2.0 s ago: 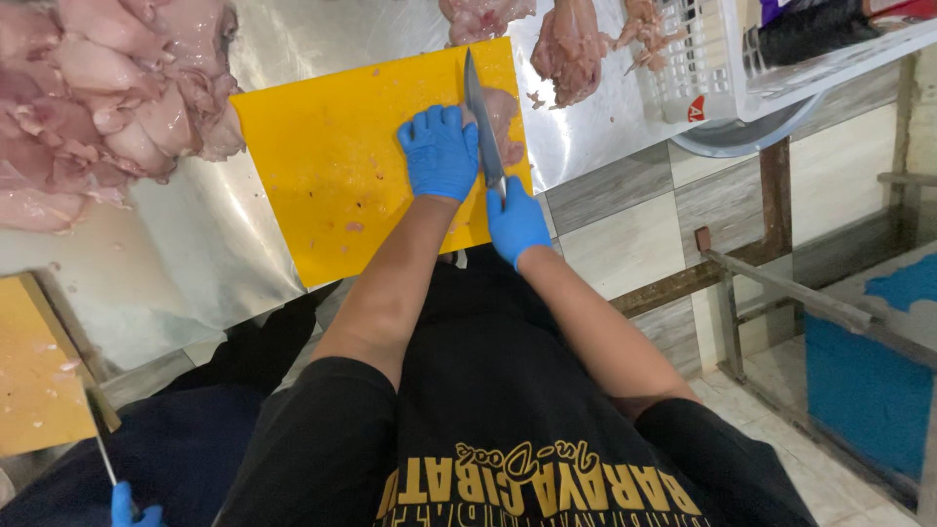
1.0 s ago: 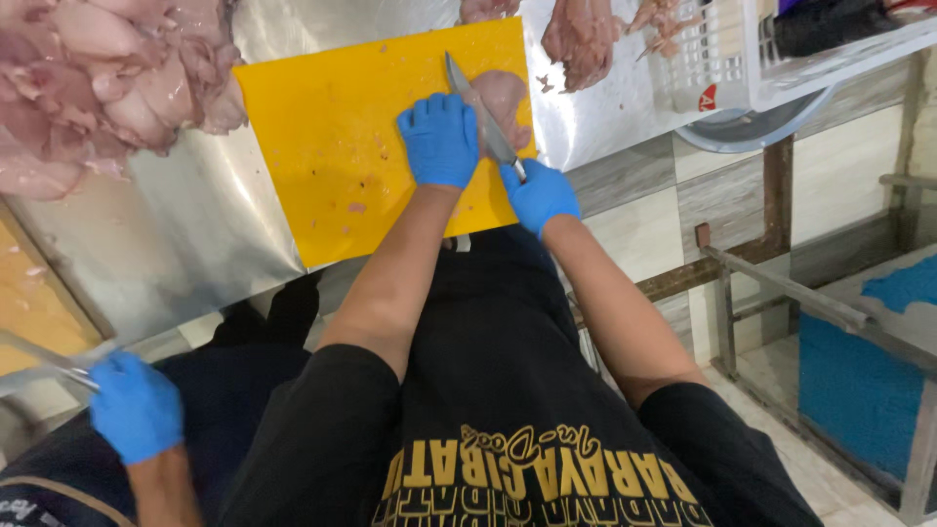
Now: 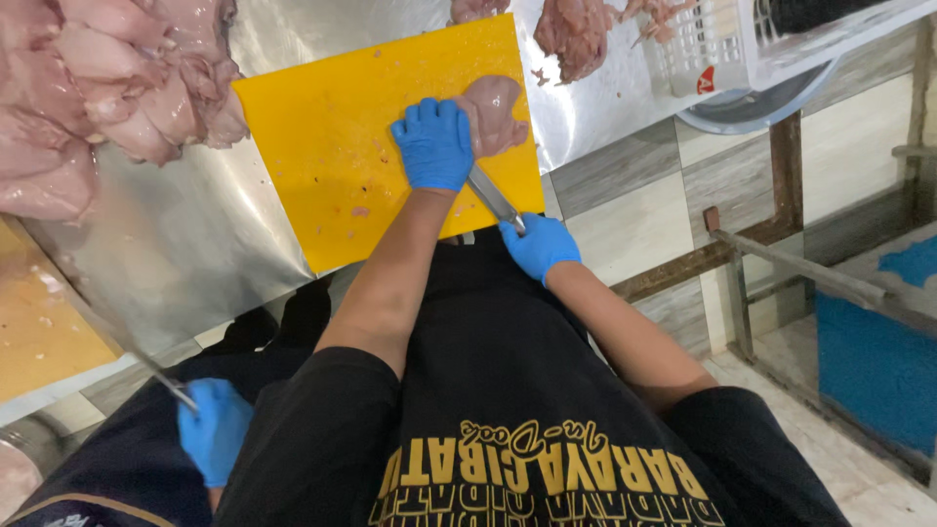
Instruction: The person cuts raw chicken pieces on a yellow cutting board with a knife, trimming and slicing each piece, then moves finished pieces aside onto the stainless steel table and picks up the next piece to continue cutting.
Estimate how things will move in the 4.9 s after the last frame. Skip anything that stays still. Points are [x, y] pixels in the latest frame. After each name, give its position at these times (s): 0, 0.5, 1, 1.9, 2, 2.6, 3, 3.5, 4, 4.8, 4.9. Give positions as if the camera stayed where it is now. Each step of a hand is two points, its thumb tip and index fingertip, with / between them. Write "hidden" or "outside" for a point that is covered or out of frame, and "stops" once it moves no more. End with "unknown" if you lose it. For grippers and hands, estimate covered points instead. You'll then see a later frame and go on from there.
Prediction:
kitchen knife with red handle: [490, 195] [547, 197] [494, 141] [514, 97] [509, 99] [500, 102] [500, 148] [483, 157] [478, 190] [497, 167] [484, 158]
raw chicken breast piece: [489, 114] [478, 110] [482, 104] [498, 108] [498, 108] [500, 103] [499, 107] [487, 114] [481, 116] [461, 108] [459, 107]
raw chicken slice: hidden hidden [408, 123] [301, 4] stops
left hand: [460, 118]/[451, 115] [428, 107]/[426, 93] [399, 126]/[393, 100] [486, 96]/[474, 98] [484, 95]/[472, 97] [483, 100]/[472, 97] [480, 101]/[469, 101] [468, 105]/[458, 105] [459, 98]/[451, 103] [417, 93]/[414, 90] [414, 92]/[422, 87]
right hand: [503, 222]/[521, 229] [556, 231]/[569, 235] [506, 205]/[517, 187] [528, 142]/[540, 140] [520, 148]/[533, 146] [503, 155]/[522, 136] [503, 192]/[515, 189] [486, 196]/[495, 198] [487, 228]/[499, 225] [506, 216]/[515, 215] [493, 204]/[503, 204]

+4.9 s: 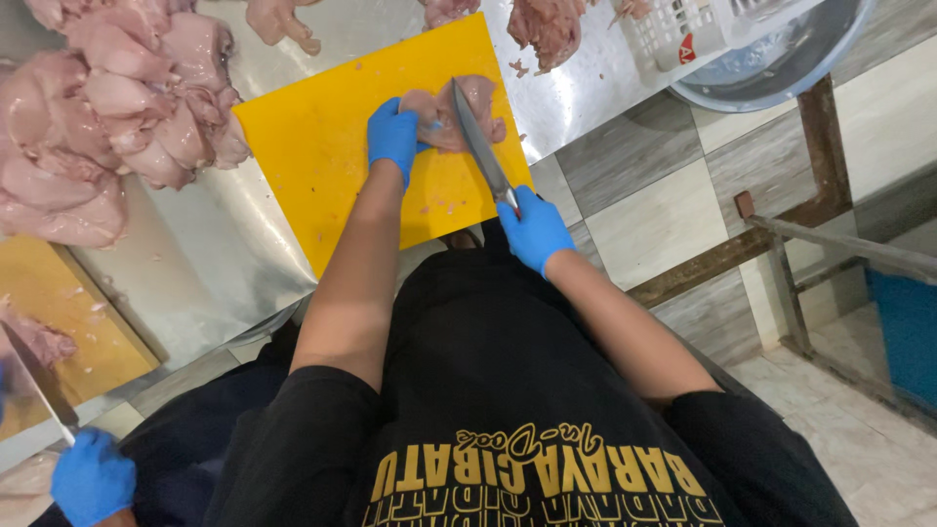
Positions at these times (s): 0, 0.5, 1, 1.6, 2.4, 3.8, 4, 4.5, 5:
kitchen knife with red handle: [488, 161] [488, 160] [460, 204] [494, 192] [456, 138] [571, 184] [573, 166] [487, 179] [509, 152]
raw chicken breast piece: [460, 114] [483, 110] [479, 139] [476, 113] [476, 113] [496, 138] [468, 127] [479, 123] [465, 130]
small raw chicken slice: hidden hidden hidden [418, 164] [436, 156] hidden hidden hidden hidden
left hand: [415, 105]/[423, 100] [476, 87]/[469, 73] [491, 97]/[486, 81] [427, 166]/[395, 147] [444, 170]/[428, 154] [508, 111]/[490, 110] [447, 129]/[421, 132] [450, 112]/[435, 118] [440, 121]/[428, 106]
right hand: [500, 205]/[511, 205] [489, 183]/[493, 190] [470, 230]/[485, 229] [517, 237]/[529, 225] [484, 177]/[492, 166] [570, 225]/[573, 230] [568, 211]/[575, 219] [492, 219]/[495, 222] [504, 194]/[510, 194]

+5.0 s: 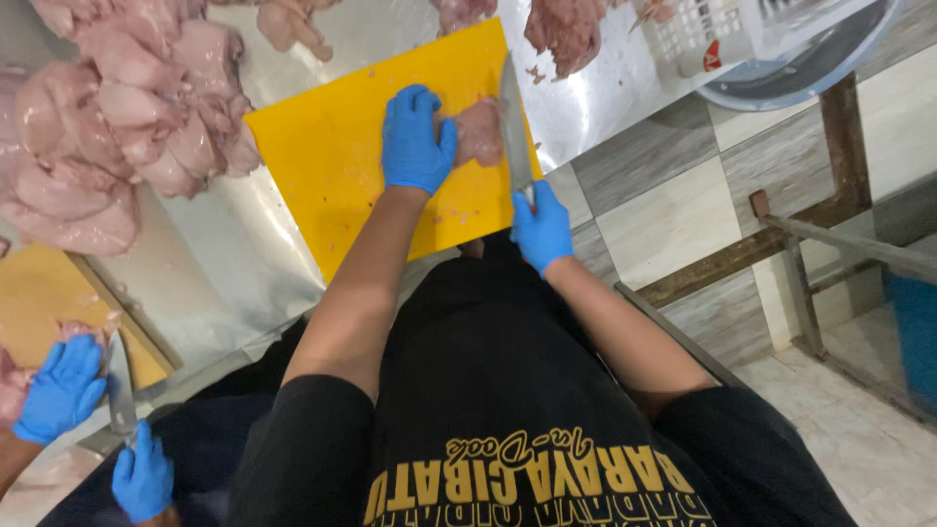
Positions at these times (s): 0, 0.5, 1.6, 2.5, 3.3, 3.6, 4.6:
kitchen knife with red handle: [520, 154] [571, 163] [521, 154] [558, 130] [520, 146] [558, 124] [510, 139]
raw chicken breast piece: [476, 132] [484, 148] [462, 100] [485, 113] [488, 110] [487, 108] [495, 125]
left hand: [451, 123]/[438, 107] [491, 151]/[471, 141] [447, 104]/[427, 88] [468, 97]/[455, 94] [475, 141]/[447, 116] [472, 112]/[441, 83] [486, 106]/[481, 93]
right hand: [515, 197]/[520, 196] [562, 204]/[568, 216] [524, 202]/[529, 200] [558, 181]/[562, 182] [546, 180]/[556, 168] [572, 168]/[585, 160] [505, 183]/[522, 177]

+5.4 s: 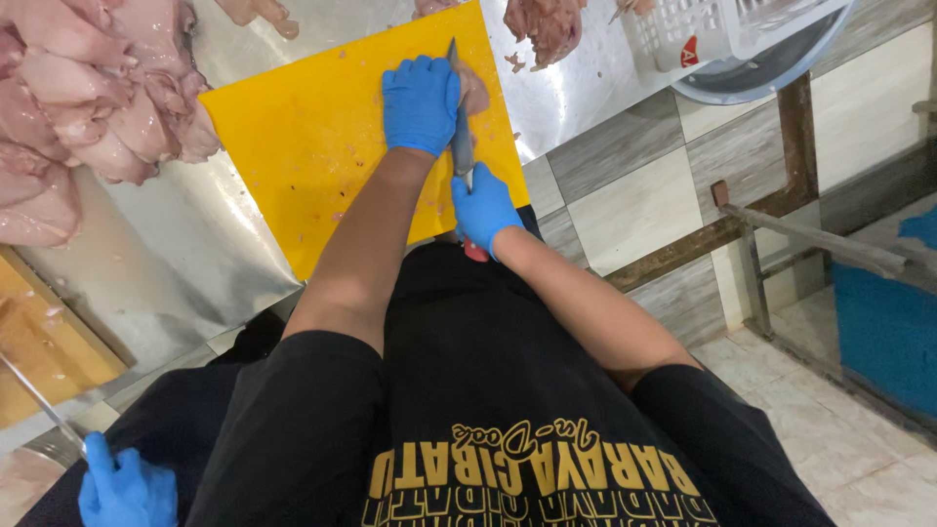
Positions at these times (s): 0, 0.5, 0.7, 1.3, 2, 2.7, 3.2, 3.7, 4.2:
kitchen knife with red handle: [463, 143] [453, 169] [451, 179] [512, 192] [453, 138] [462, 170] [473, 206] [497, 228] [452, 160]
raw chicken breast piece: [470, 94] [460, 103] [458, 102] [451, 96] [433, 93] [457, 100] [454, 100] [449, 92] [438, 88]
left hand: [454, 80]/[444, 77] [448, 73]/[437, 72] [447, 72]/[436, 69] [448, 107]/[427, 82] [412, 71]/[401, 64] [437, 88]/[426, 84] [434, 81]/[420, 77] [426, 66]/[422, 53] [394, 59]/[396, 56]
right hand: [455, 178]/[467, 176] [450, 209]/[459, 213] [454, 220]/[463, 225] [514, 231]/[514, 237] [455, 182]/[465, 186] [458, 207]/[472, 205] [486, 237]/[500, 235] [513, 257]/[520, 262] [462, 205]/[471, 208]

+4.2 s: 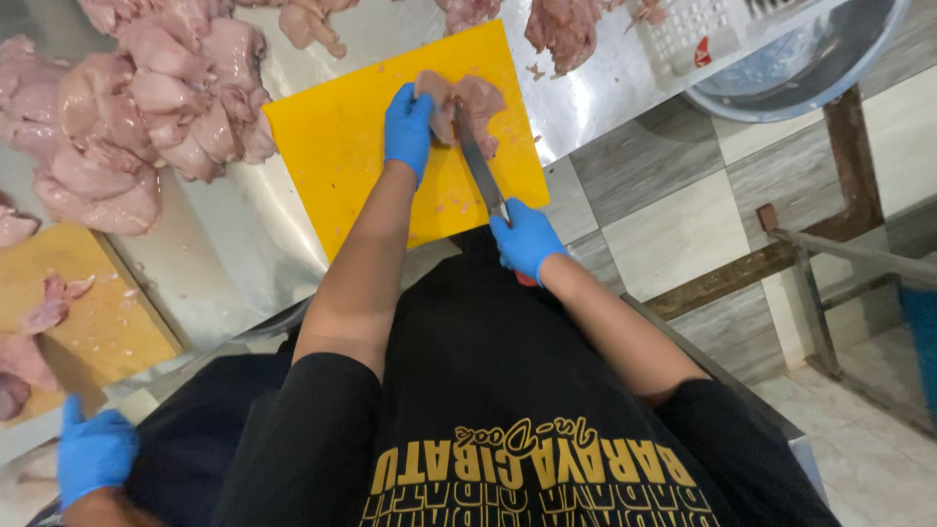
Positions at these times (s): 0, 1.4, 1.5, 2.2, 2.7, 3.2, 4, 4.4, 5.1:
kitchen knife with red handle: [483, 176] [487, 181] [472, 181] [444, 170] [423, 147] [517, 196] [511, 171] [501, 168] [418, 182]
raw chicken breast piece: [471, 110] [478, 131] [474, 131] [463, 125] [458, 117] [479, 105] stops
raw chicken strip: hidden hidden hidden hidden hidden [392, 158] [386, 174] [385, 167] [377, 170]
left hand: [432, 84]/[434, 82] [438, 148]/[417, 145] [433, 152]/[410, 153] [430, 156]/[416, 164] [426, 156]/[412, 162] [394, 136]/[405, 137] [377, 187]/[349, 183] [413, 177]/[399, 169] [398, 176]/[362, 172]
right hand: [492, 218]/[501, 222] [515, 215]/[521, 210] [497, 217]/[504, 208] [479, 208]/[478, 194] [449, 170]/[455, 160] [552, 222]/[561, 216] [547, 200]/[552, 185] [532, 197]/[547, 190] [457, 203]/[461, 193]

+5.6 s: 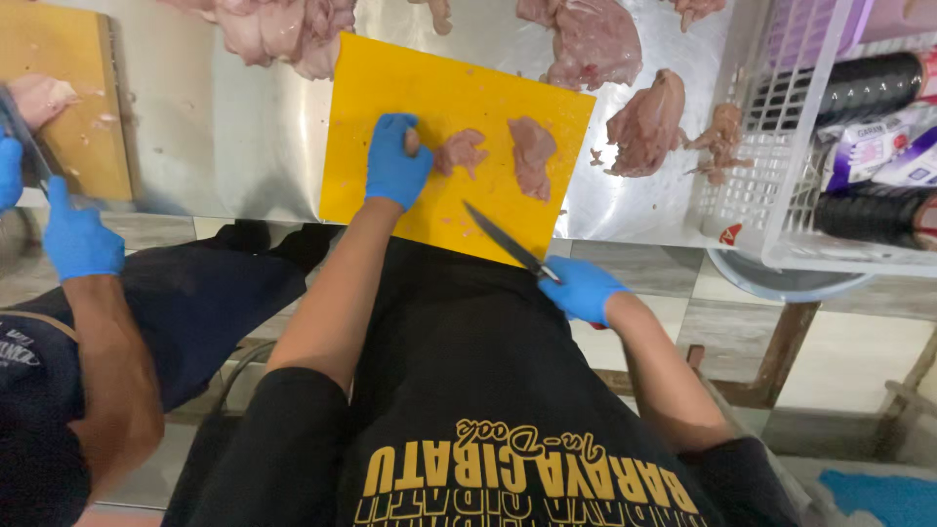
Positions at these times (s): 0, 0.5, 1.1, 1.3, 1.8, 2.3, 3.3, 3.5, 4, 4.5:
kitchen knife with red handle: [520, 255] [549, 256] [589, 232] [575, 225] [578, 217] [577, 220] [485, 215] [475, 213] [475, 169] [469, 198]
raw chicken breast piece: [531, 155] [531, 155] [525, 172] [524, 180] [509, 175] [503, 179] [499, 148] stops
raw chicken strip: [411, 141] [452, 97] hidden hidden hidden hidden hidden hidden hidden hidden
small chicken trimming: [461, 151] [458, 106] hidden hidden hidden hidden hidden hidden hidden hidden
left hand: [426, 146]/[412, 131] [460, 103]/[447, 97] [498, 180]/[506, 157] [510, 184]/[509, 166] [478, 186]/[489, 169] [494, 163]/[487, 170] [457, 153]/[444, 152] [457, 152]/[445, 154] [466, 137]/[457, 138] [471, 123]/[460, 124]
right hand: [540, 283]/[546, 278] [563, 289]/[571, 290] [589, 272]/[595, 278] [577, 270]/[585, 273] [581, 260]/[586, 261] [579, 260]/[581, 251] [486, 253]/[491, 257] [466, 252]/[477, 244] [450, 198]/[457, 201] [455, 241]/[475, 241]

